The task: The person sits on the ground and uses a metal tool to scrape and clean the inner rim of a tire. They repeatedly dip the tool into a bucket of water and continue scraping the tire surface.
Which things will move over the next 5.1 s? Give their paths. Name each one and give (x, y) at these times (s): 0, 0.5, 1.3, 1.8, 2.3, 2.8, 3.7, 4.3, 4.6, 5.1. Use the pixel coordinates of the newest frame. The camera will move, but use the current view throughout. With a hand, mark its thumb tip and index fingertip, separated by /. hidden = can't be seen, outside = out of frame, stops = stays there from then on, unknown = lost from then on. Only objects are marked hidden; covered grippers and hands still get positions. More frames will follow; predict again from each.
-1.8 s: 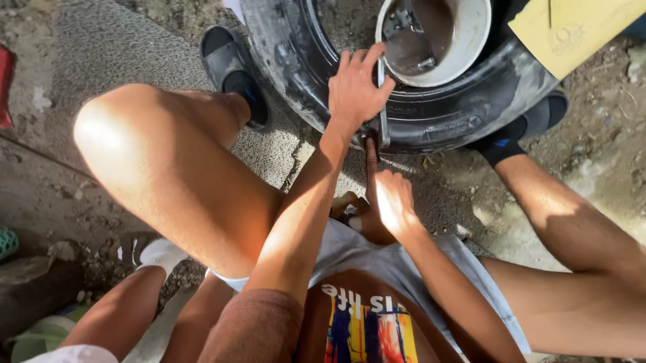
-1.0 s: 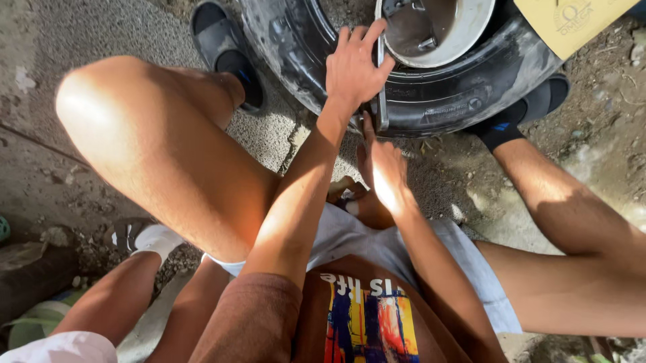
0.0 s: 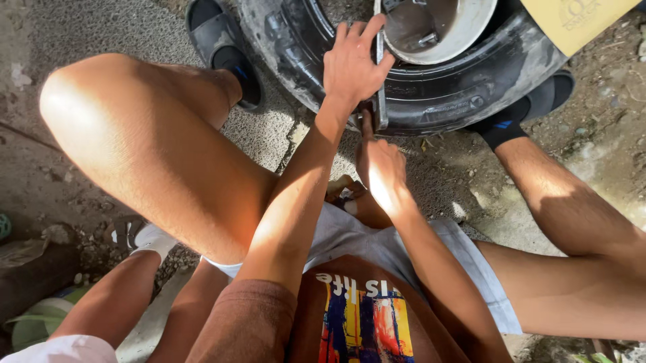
small dark folded sandpaper: (366, 112) (368, 119) (368, 117) (368, 124) (374, 144) (368, 120) (372, 119) (369, 117) (369, 118) (367, 113)
right hand: (367, 153)/(372, 110) (371, 153)/(374, 114) (374, 154)/(375, 119) (370, 150)/(373, 124) (376, 167)/(379, 141) (363, 162)/(374, 116) (369, 169)/(379, 120) (369, 160)/(375, 113) (366, 168)/(376, 115) (372, 157)/(374, 116)

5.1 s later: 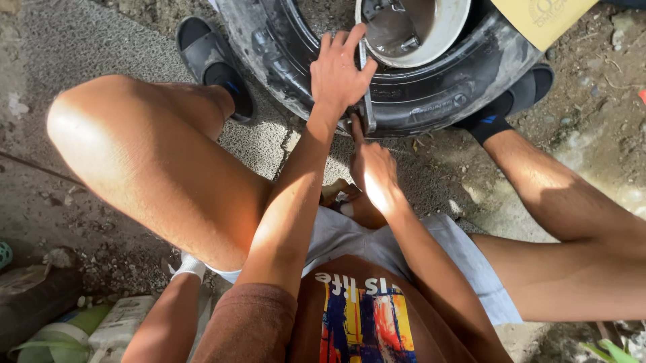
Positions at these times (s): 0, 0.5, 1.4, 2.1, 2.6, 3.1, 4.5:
right hand: (363, 160)/(362, 119) (361, 169)/(361, 118) (360, 164)/(358, 118) (360, 161)/(357, 116) (367, 159)/(356, 117) (355, 180)/(364, 136) (363, 162)/(362, 120)

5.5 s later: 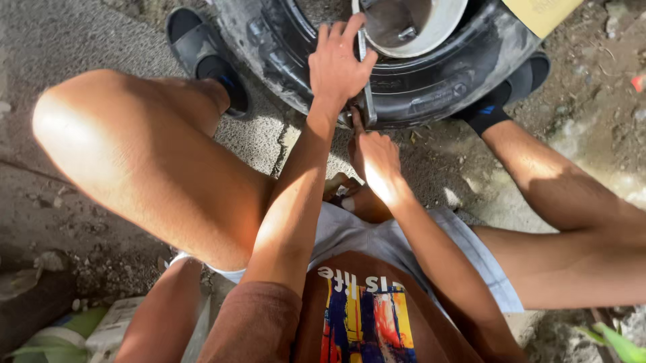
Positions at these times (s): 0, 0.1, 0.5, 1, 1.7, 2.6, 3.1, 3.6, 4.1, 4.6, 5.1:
small dark folded sandpaper: (355, 110) (356, 117) (376, 154) (371, 158) (358, 124) (356, 121) (355, 118) (349, 105) (349, 115) (347, 118) (347, 110)
right hand: (364, 146)/(358, 104) (356, 142)/(359, 114) (373, 163)/(376, 146) (369, 162)/(369, 148) (353, 146)/(360, 126) (365, 163)/(359, 119) (358, 182)/(366, 121) (362, 148)/(355, 108) (365, 154)/(357, 112) (357, 150)/(355, 110) (364, 154)/(353, 112)

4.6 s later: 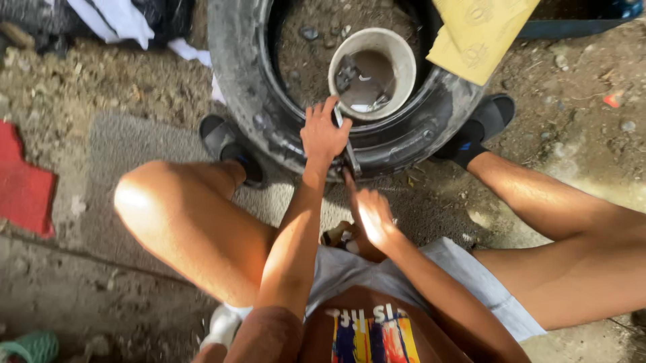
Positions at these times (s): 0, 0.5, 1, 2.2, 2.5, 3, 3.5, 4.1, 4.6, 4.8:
metal caliper bracket: (347, 147) (349, 147) (350, 145) (351, 150) (345, 156) (349, 154) (354, 147) (352, 154) (338, 172) (347, 160)
small dark folded sandpaper: (346, 171) (345, 165) (348, 167) (353, 112) (354, 98) (364, 109) (354, 168) (387, 94) (362, 88) (358, 87)
left hand: (347, 119)/(337, 97) (347, 118)/(338, 97) (349, 120)/(338, 101) (350, 125)/(338, 100) (344, 131)/(339, 110) (349, 130)/(344, 110) (352, 118)/(347, 100) (361, 143)/(349, 127) (361, 175)/(333, 166) (351, 146)/(331, 161)
right hand: (360, 197)/(352, 164) (367, 201)/(350, 166) (367, 196)/(353, 164) (401, 131)/(405, 126) (355, 93)/(362, 101) (360, 94)/(360, 106) (357, 154)/(357, 166) (393, 85)/(392, 97) (360, 96)/(369, 96) (357, 94)/(359, 97)

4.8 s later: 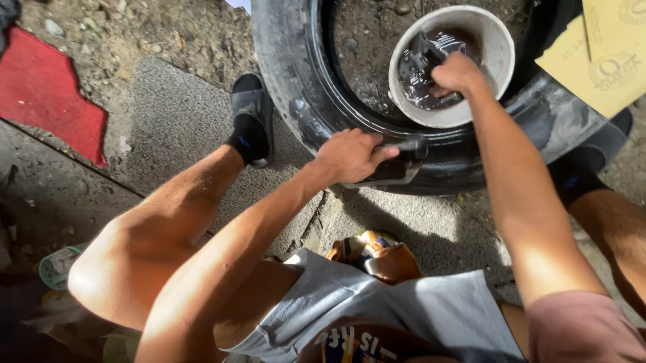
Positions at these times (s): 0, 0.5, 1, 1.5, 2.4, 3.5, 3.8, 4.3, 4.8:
metal caliper bracket: (394, 161) (386, 110) (390, 108) (393, 115) (391, 120) (381, 120) (379, 99) (425, 135) (425, 144)
small dark folded sandpaper: (432, 63) (396, 96) (405, 135) (382, 158) (382, 150) (373, 144) (372, 128) (407, 158) (407, 167)
left hand: (402, 148)/(376, 155) (362, 78)/(374, 108) (365, 77)/(380, 103) (376, 86)/(378, 96) (373, 84)/(375, 95) (362, 84)/(372, 100) (358, 64)/(371, 83) (418, 104)/(420, 120) (413, 115)/(429, 88)
right hand: (428, 72)/(430, 75) (416, 81)/(406, 94) (416, 143)/(410, 145) (382, 183)/(380, 155) (388, 177)/(387, 154) (385, 169)/(377, 136) (381, 153)/(377, 118) (411, 193)/(414, 169) (407, 206)/(413, 164)

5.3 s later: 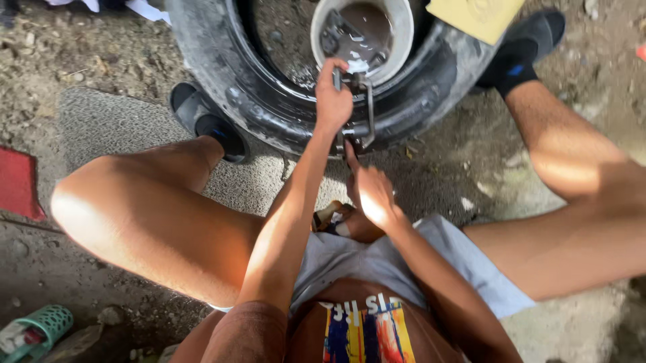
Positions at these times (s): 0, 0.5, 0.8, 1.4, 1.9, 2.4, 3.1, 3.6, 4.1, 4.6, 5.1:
small dark folded sandpaper: (349, 144) (351, 151) (352, 152) (353, 147) (352, 144) (353, 151) (354, 146) (356, 150) (353, 143) (394, 144) (365, 157)
right hand: (357, 180)/(347, 141) (359, 186)/(356, 143) (363, 187)/(356, 144) (365, 183)/(358, 142) (363, 180)/(363, 162) (365, 184)/(356, 141) (365, 182)/(365, 161) (371, 183)/(359, 143) (359, 171)/(353, 141) (400, 147)/(390, 134) (369, 159)/(373, 154)

